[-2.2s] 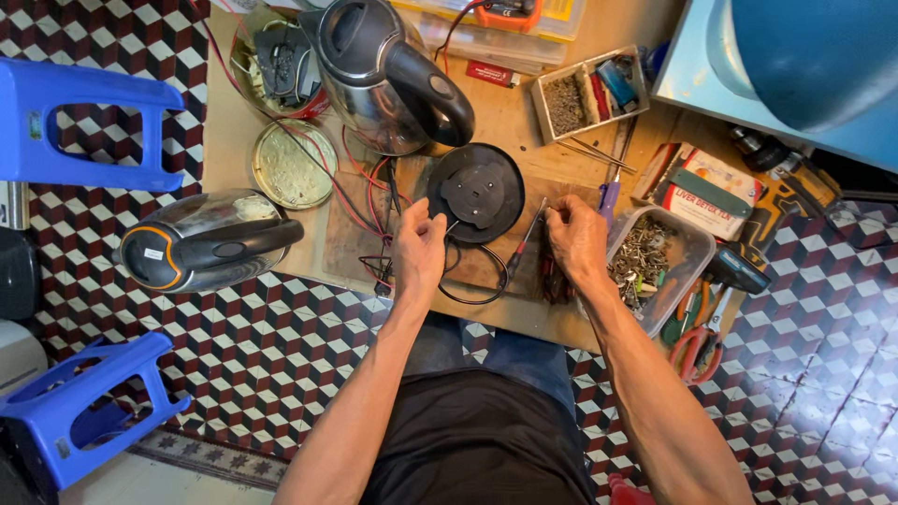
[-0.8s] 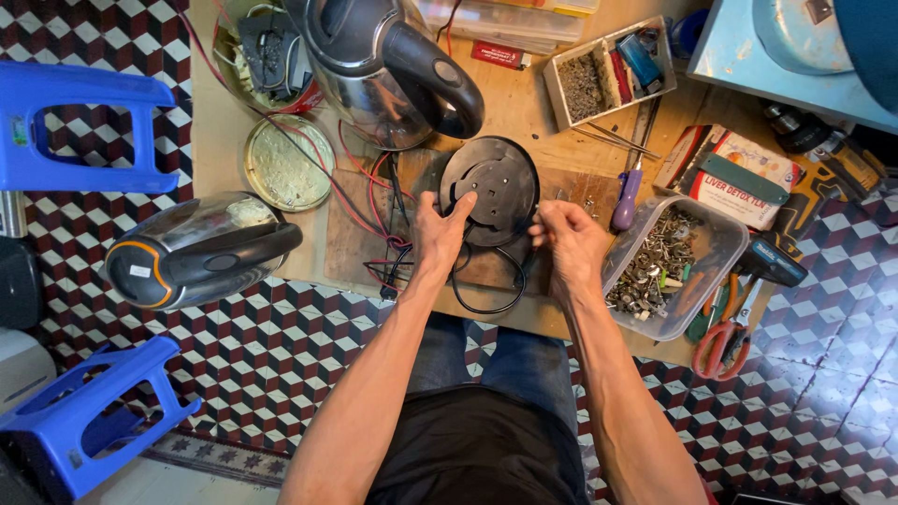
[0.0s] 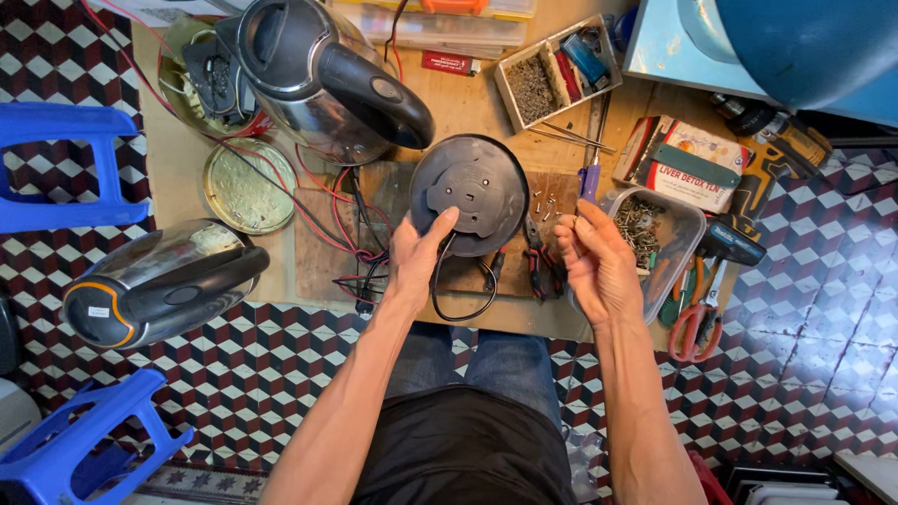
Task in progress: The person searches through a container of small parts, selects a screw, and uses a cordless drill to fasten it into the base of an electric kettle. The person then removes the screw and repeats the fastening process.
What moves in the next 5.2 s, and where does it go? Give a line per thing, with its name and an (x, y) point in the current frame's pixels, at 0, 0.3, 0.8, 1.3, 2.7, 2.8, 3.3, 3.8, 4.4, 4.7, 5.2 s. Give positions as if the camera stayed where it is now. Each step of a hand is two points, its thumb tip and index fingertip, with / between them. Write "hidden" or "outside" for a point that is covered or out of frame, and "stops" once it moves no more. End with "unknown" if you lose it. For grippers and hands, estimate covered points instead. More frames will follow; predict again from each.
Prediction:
round black kettle base: (469, 195) (518, 212) (541, 221) (537, 224) (521, 217) (524, 216) (440, 207) (449, 212) (450, 202) (462, 199) (512, 196)
small metal screw: (575, 215) (595, 236) (575, 252) (548, 255) (582, 245) (582, 243) (563, 233) (551, 200) (559, 207) (565, 211) (573, 218)
left hand: (453, 214)/(448, 199) (498, 234)/(495, 210) (521, 245)/(519, 234) (526, 249)/(523, 257) (497, 242)/(499, 228) (499, 239)/(501, 225) (422, 235)/(417, 219) (437, 236)/(427, 214) (439, 230)/(427, 208) (448, 228)/(443, 211) (500, 226)/(488, 205)
right hand: (585, 226)/(582, 210) (606, 245)/(597, 231) (585, 258)/(580, 253) (555, 257)/(555, 254) (596, 244)/(584, 243) (600, 243)/(585, 243) (566, 238)/(565, 231) (554, 199)/(552, 195) (546, 199)/(549, 192) (537, 191)/(543, 188) (588, 223)/(579, 218)

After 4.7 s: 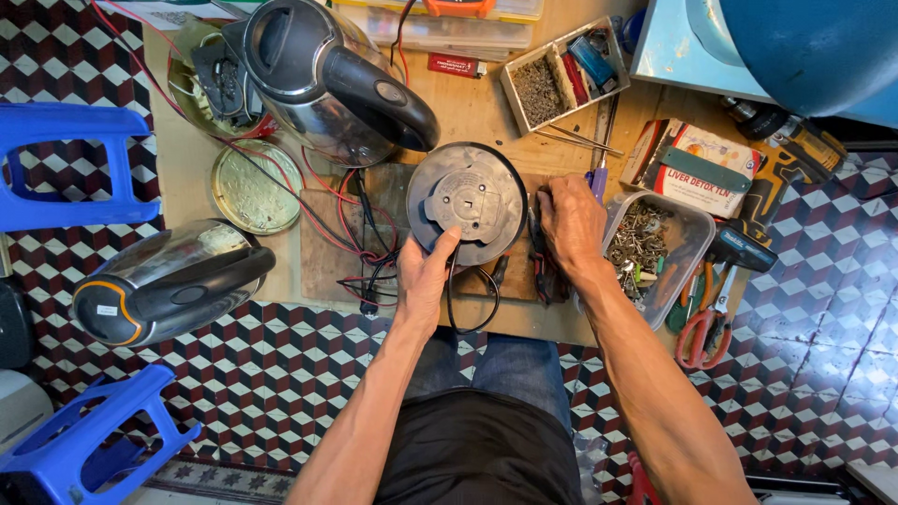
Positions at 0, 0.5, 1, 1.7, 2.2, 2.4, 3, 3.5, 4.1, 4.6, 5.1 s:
round black kettle base: (467, 203) (518, 201) (547, 218) (553, 230) (563, 233) (568, 234) (585, 230) (595, 226) (524, 233) (489, 198) (495, 210)
yellow and black cordless drill: (779, 166) (779, 166) (779, 166) (779, 166) (779, 166) (779, 166) (779, 166) (779, 166) (754, 180) (824, 313) (720, 401)
small metal screw: (571, 217) (579, 224) (563, 246) (560, 256) (566, 261) (573, 262) (587, 263) hidden hidden hidden (504, 236)
left hand: (453, 232)/(448, 215) (505, 232)/(493, 210) (536, 244)/(522, 227) (538, 261)/(539, 250) (550, 265)/(543, 244) (554, 266)/(546, 248) (581, 275)/(562, 243) (597, 259)/(587, 239) (541, 265)/(523, 244) (495, 232)/(477, 201) (491, 248)/(479, 209)
right hand: (543, 195)/(549, 192) (595, 229)/(585, 224) (574, 252)/(572, 244) (568, 262)/(569, 256) (577, 264)/(571, 260) (584, 263)/(581, 257) (599, 265)/(596, 259) (656, 269)/(648, 261) (723, 199)/(731, 191) (781, 326)/(791, 313) (672, 399)/(667, 387)

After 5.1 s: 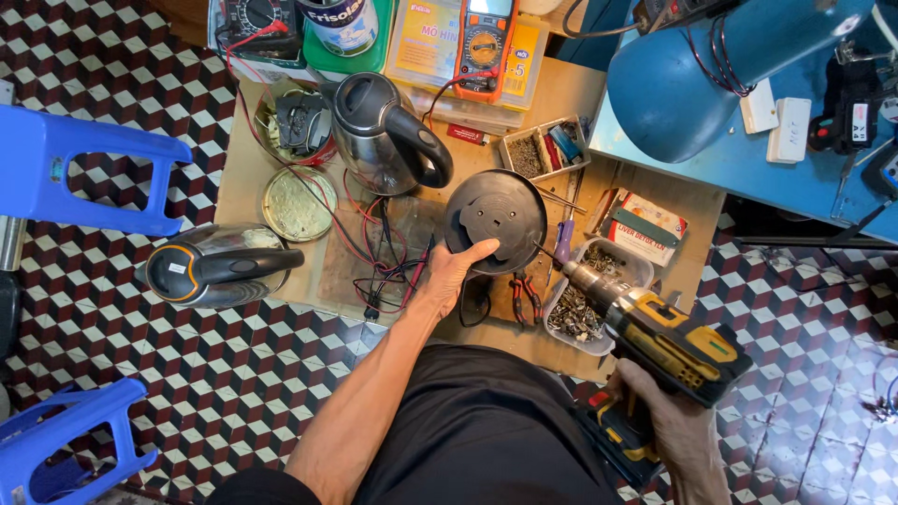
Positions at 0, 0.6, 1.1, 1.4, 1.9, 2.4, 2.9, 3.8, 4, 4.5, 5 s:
round black kettle base: (495, 222) (496, 221) (498, 221) (498, 220) (499, 222) (504, 223) (504, 225) (505, 236) (507, 241) stops
yellow and black cordless drill: (657, 353) (635, 345) (620, 338) (622, 339) (621, 336) (627, 335) (620, 335) (603, 338) (604, 341) (596, 342) (589, 344)
left hand: (490, 246)/(482, 225) (492, 250)/(488, 231) (493, 250)/(492, 233) (493, 250)/(491, 235) (494, 252)/(491, 234) (495, 253)/(494, 239) (493, 255)/(493, 242) (491, 260)/(490, 250) (490, 264)/(486, 259) stops
right hand: (624, 361)/(621, 359) (599, 367)/(611, 353) (586, 360)/(596, 352) (586, 358)/(595, 355) (586, 359)/(597, 355) (590, 353)/(597, 355) (588, 357)/(596, 345) (582, 367)/(579, 354) (585, 373)/(579, 359) (580, 373)/(579, 358) (583, 374)/(587, 361)

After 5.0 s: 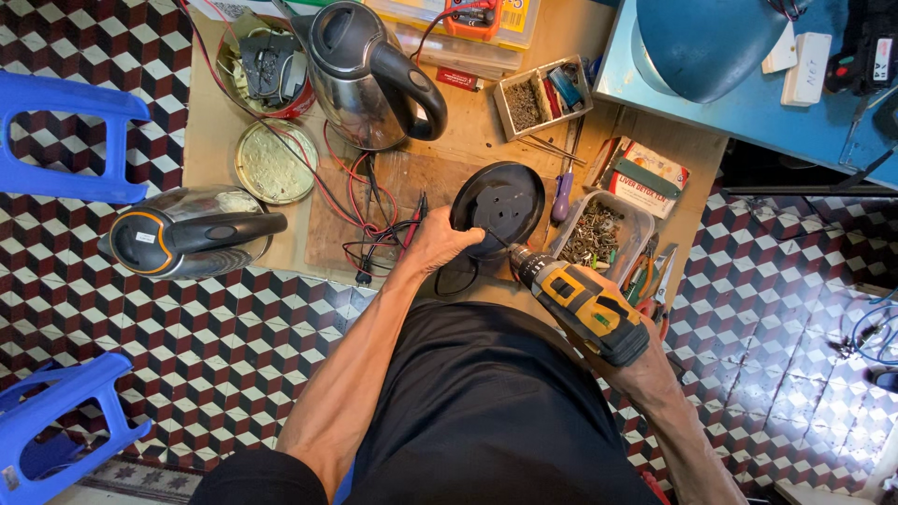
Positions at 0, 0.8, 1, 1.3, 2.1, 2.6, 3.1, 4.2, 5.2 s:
round black kettle base: (497, 209) (488, 199) (492, 197) (489, 197) (550, 202) (574, 210) (565, 246) (563, 260) (559, 232)
yellow and black cordless drill: (586, 309) (699, 321) (728, 335) (765, 343) (694, 211) (727, 192) stops
left hand: (481, 233)/(475, 224) (476, 221)/(472, 205) (479, 220)/(476, 203) (485, 222)/(474, 210) (518, 239)/(543, 201) (549, 229)/(579, 209) (537, 230)/(522, 194) (561, 238)/(553, 211) (539, 207)/(531, 183)
right hand: (580, 339)/(584, 325) (650, 325)/(657, 319) (681, 334)/(690, 317) (731, 334)/(735, 320) (684, 181)/(677, 189) (619, 203)/(589, 197) (594, 245)/(584, 212) (589, 243)/(582, 217) (587, 238)/(583, 210)

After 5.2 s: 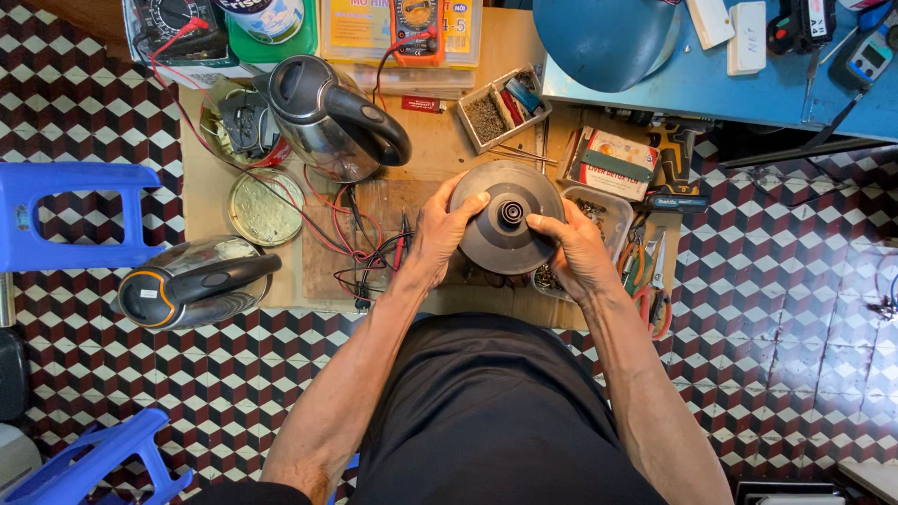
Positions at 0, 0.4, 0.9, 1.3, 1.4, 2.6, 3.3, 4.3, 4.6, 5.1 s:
round black kettle base: (508, 217) (500, 216) (504, 215) (497, 222) (498, 222) (472, 196) (452, 206) (430, 228) (431, 238) (428, 242)
yellow and black cordless drill: (673, 157) (673, 157) (673, 157) (673, 157) (673, 157) (673, 157) (683, 161) (527, 277) (495, 279) (492, 279)
left hand: (482, 198)/(476, 176) (475, 199)/(463, 182) (486, 210)/(476, 184) (480, 212)/(481, 200) (481, 212)/(481, 201) (450, 192)/(459, 187) (431, 198)/(426, 193) (419, 223)/(408, 212) (421, 234)/(420, 213) (422, 240)/(423, 229)
right hand: (531, 218)/(529, 193) (510, 229)/(528, 199) (523, 232)/(540, 182) (528, 229)/(536, 187) (529, 227)/(535, 188) (636, 187)/(645, 177) (671, 150)/(675, 147) (512, 303)/(518, 296) (488, 306)/(496, 299) (482, 305)/(495, 287)

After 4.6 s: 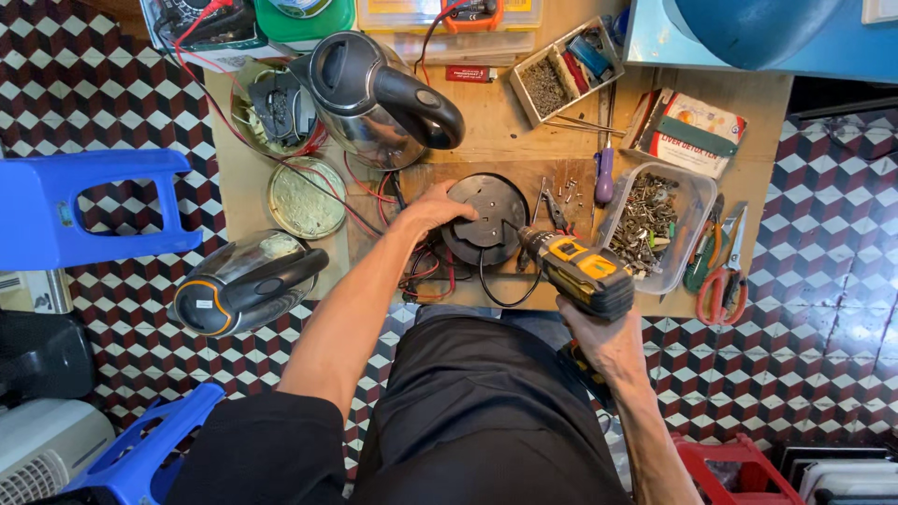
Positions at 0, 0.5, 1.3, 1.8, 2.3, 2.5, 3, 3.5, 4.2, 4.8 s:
round black kettle base: (484, 219) (482, 224) (478, 229) (479, 237) (481, 236) (480, 237) (481, 236) (480, 236) (483, 228) (483, 229)
yellow and black cordless drill: (578, 276) (584, 279) (567, 284) (551, 293) (527, 296) (535, 281) (536, 276) (541, 275) (553, 308) (545, 307)
left hand: (475, 215)/(470, 191) (477, 222)/(475, 209) (467, 229)/(468, 215) (475, 239)/(472, 227) (474, 237)/(471, 226) (475, 239)/(472, 226) (475, 237)/(471, 226) (474, 238)/(470, 228) (476, 231)/(472, 217) (476, 231)/(472, 217)
right hand: (561, 300)/(567, 291) (557, 300)/(569, 279) (549, 304)/(555, 296) (534, 310)/(542, 298) (536, 316)/(536, 273) (544, 303)/(552, 290) (547, 300)/(557, 287) (547, 301)/(554, 280) (539, 336)/(544, 326) (533, 336)/(542, 323)

